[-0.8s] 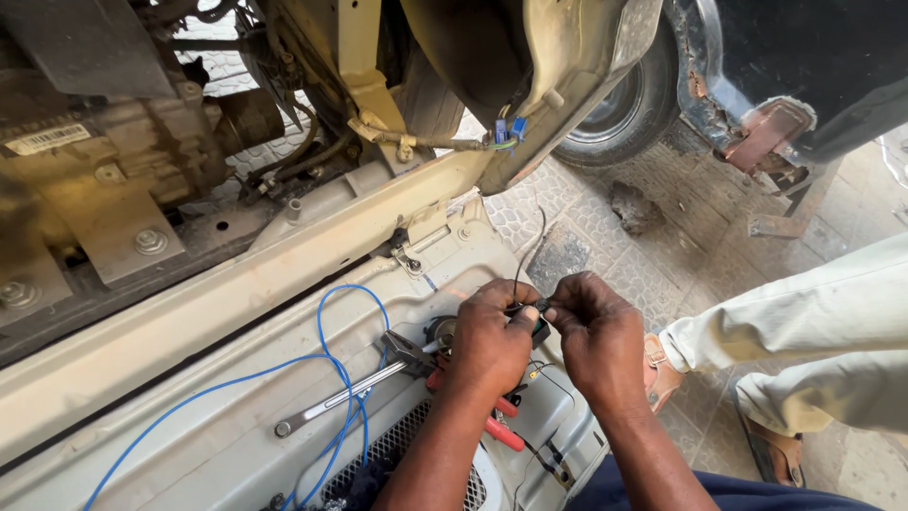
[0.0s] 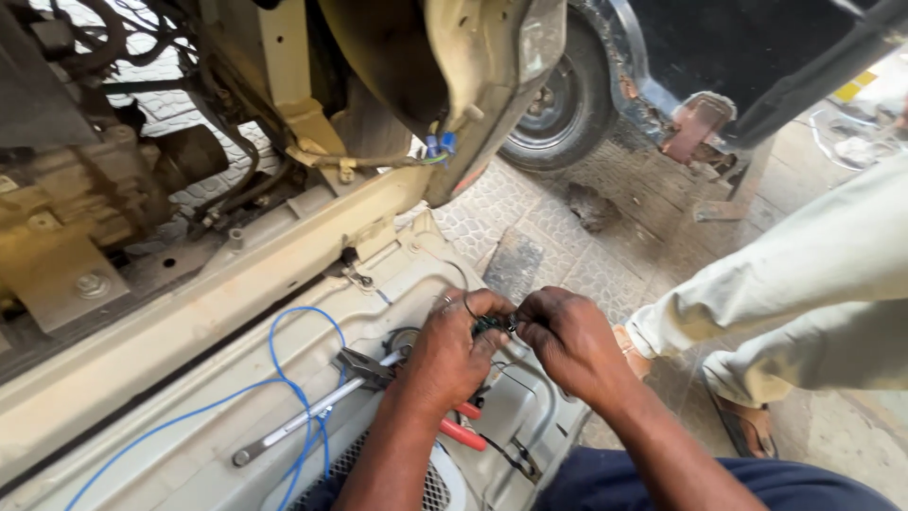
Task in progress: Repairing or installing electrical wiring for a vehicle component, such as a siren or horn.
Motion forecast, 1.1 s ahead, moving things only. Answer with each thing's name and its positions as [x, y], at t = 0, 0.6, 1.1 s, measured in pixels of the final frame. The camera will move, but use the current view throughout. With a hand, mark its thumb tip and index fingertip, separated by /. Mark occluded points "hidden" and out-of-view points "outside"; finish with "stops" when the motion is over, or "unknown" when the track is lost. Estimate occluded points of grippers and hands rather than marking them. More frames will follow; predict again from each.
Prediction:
small black relay with thin black wire: [501, 325] [519, 340] [488, 354]
left hand: [504, 332]/[503, 311] [503, 331]/[517, 329] [481, 355]/[493, 349]
right hand: [527, 327]/[529, 319] [533, 352]/[538, 371] [518, 365]/[515, 382]

